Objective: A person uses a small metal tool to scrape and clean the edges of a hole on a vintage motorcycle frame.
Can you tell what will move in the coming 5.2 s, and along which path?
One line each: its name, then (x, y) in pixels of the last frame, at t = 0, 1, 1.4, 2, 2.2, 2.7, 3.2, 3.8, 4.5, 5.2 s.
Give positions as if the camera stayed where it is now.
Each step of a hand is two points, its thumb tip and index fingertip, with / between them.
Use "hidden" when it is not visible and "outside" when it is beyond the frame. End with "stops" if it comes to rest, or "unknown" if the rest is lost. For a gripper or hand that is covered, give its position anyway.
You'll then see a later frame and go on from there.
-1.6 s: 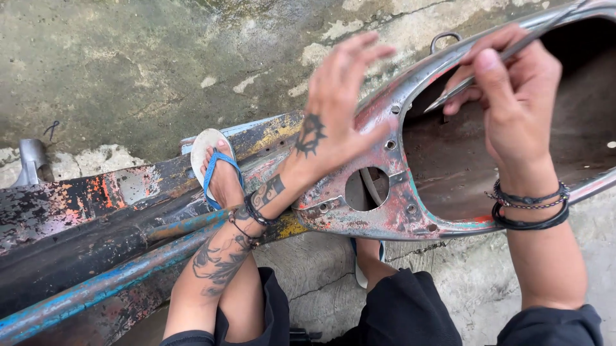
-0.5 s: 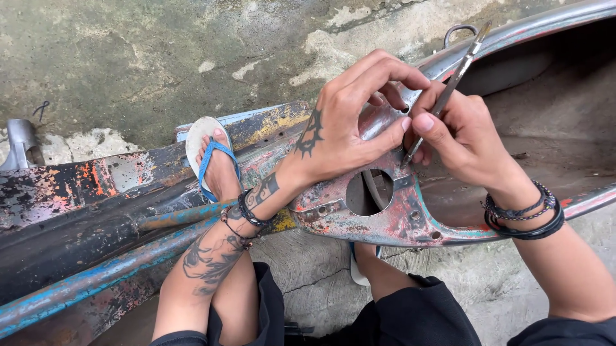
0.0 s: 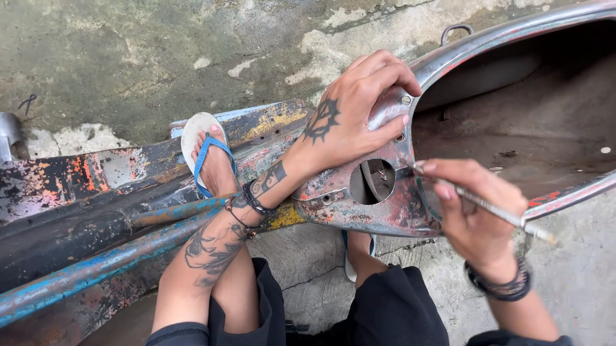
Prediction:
slim metal scraping tool: (484, 203) (454, 231) (452, 236) (442, 239) (433, 238) (449, 235) (465, 234) (468, 231) (471, 225) (470, 224)
right hand: (438, 180)/(433, 171) (423, 196)/(427, 197) (422, 197)/(426, 201) (415, 197)/(421, 200) (411, 195)/(416, 196) (422, 195)/(429, 201) (432, 197)/(441, 196) (431, 194)/(446, 207) (435, 192)/(450, 203) (434, 189)/(448, 202)

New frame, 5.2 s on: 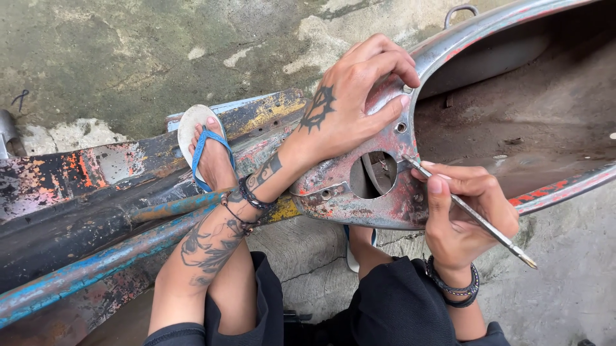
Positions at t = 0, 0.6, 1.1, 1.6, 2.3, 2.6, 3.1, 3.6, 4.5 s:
slim metal scraping tool: (470, 211) (458, 213) (462, 210) (461, 214) (458, 206) (474, 210) (488, 209) (467, 195) (460, 215)
left hand: (401, 101)/(408, 89) (401, 102)/(408, 90) (400, 101)/(408, 89) (399, 103)/(406, 90) (397, 102)/(406, 89) (405, 111)/(412, 90) (419, 92)/(415, 69) (408, 92)/(412, 73) (406, 96)/(412, 76)
right hand: (432, 175)/(447, 189) (422, 172)/(438, 187) (423, 173)/(440, 188) (420, 178)/(435, 190) (421, 169)/(436, 186) (441, 176)/(455, 187) (461, 182)/(462, 178) (452, 183)/(467, 173) (433, 191)/(443, 183)

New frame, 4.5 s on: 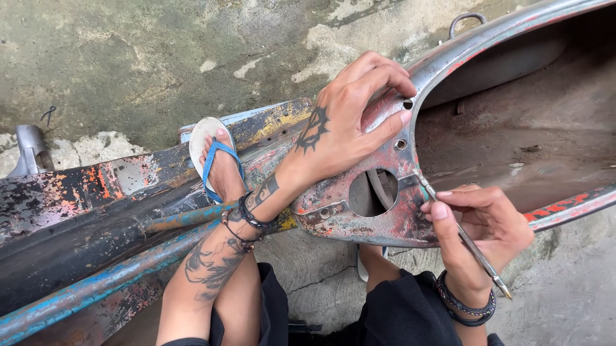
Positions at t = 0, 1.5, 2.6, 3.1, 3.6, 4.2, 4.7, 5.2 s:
slim metal scraping tool: (463, 235) (482, 223) (489, 231) (478, 228) (472, 227) (464, 235) (459, 237) (450, 237)
left hand: (402, 116)/(407, 97) (419, 142)/(417, 95) (431, 137)/(428, 74) (428, 152)/(426, 57) (418, 112)/(416, 47) (415, 121)/(418, 67) (412, 119)/(416, 74) (410, 118)/(414, 70)
right hand: (435, 209)/(445, 201) (455, 198)/(463, 186) (468, 207)/(474, 199) (448, 205)/(454, 195) (442, 203)/(451, 193) (426, 201)/(440, 205) (424, 203)/(443, 216) (419, 195)/(436, 209)

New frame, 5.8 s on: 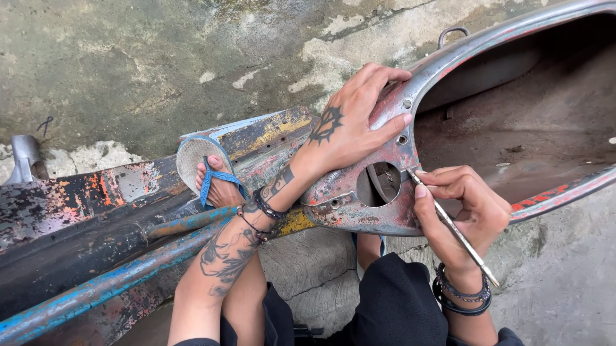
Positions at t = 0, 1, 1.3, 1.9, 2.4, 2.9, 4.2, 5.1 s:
slim metal scraping tool: (453, 228) (481, 221) (425, 215) (316, 135) (284, 148) (299, 154) (280, 150) (270, 152)
left hand: (403, 118)/(407, 77) (399, 117)/(400, 81) (383, 120)/(394, 100) (301, 159)/(315, 142) (276, 167)/(277, 149) (281, 182)/(266, 165) (275, 166)/(264, 159) (268, 168)/(247, 166)
right hand: (420, 190)/(434, 199) (469, 201)/(444, 198) (378, 242)/(378, 226) (312, 164)/(309, 163) (290, 179)/(295, 188) (312, 191)/(309, 182) (296, 188)/(316, 192) (291, 186)/(299, 186)

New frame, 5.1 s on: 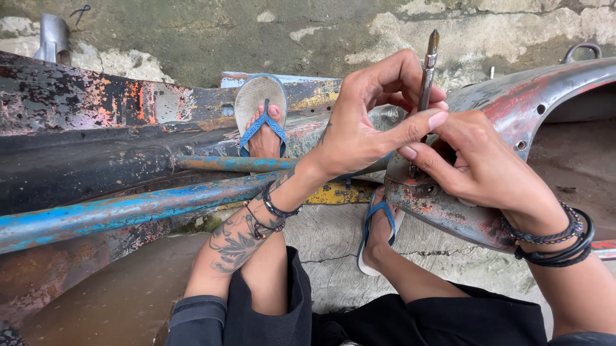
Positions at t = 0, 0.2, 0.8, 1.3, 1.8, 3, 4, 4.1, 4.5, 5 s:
slim metal scraping tool: (424, 104) (422, 101) (444, 102) (442, 105) (436, 105) (453, 97) (442, 106) (444, 106) (441, 121) (456, 124)
left hand: (438, 118)/(414, 108) (438, 114)/(416, 108) (444, 127)/(463, 91) (441, 129)/(451, 106) (442, 125)/(441, 104) (443, 124)/(465, 89) (443, 111)/(461, 94) (451, 114)/(467, 99) (454, 128)/(467, 121) (467, 146)/(476, 137)
right hand: (413, 151)/(418, 154) (413, 150)/(423, 155) (421, 145)/(422, 149) (421, 151)/(430, 155) (420, 153)/(419, 154) (428, 140)/(425, 145) (422, 135)/(415, 134) (425, 136)/(422, 137) (423, 143)/(427, 147) (429, 146)/(426, 140)

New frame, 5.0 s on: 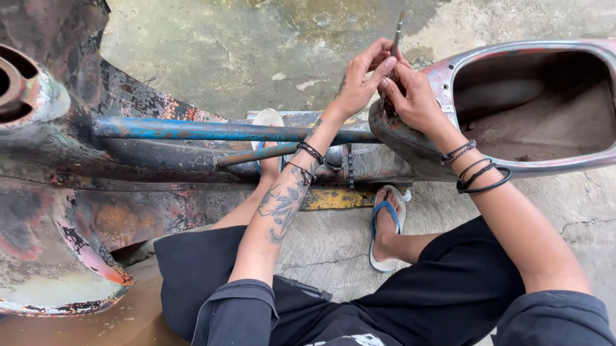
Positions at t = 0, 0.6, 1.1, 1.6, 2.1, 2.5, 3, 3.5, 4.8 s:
slim metal scraping tool: (392, 61) (391, 59) (392, 59) (393, 54) (385, 55) (389, 54) (391, 56) (390, 58) (382, 50)
left hand: (396, 62)/(401, 60) (395, 59)/(401, 54) (397, 60)/(402, 56) (398, 61)/(403, 56) (387, 56)/(394, 51) (394, 57)/(401, 54) (396, 57)/(402, 54) (394, 56)/(400, 54) (385, 49)/(391, 50)
right hand: (385, 83)/(383, 81) (386, 81)/(382, 70) (385, 81)/(380, 70) (385, 80)/(382, 72) (382, 78)/(378, 69) (385, 78)/(380, 68) (386, 78)/(381, 61) (385, 78)/(383, 69) (251, 345)/(224, 344)

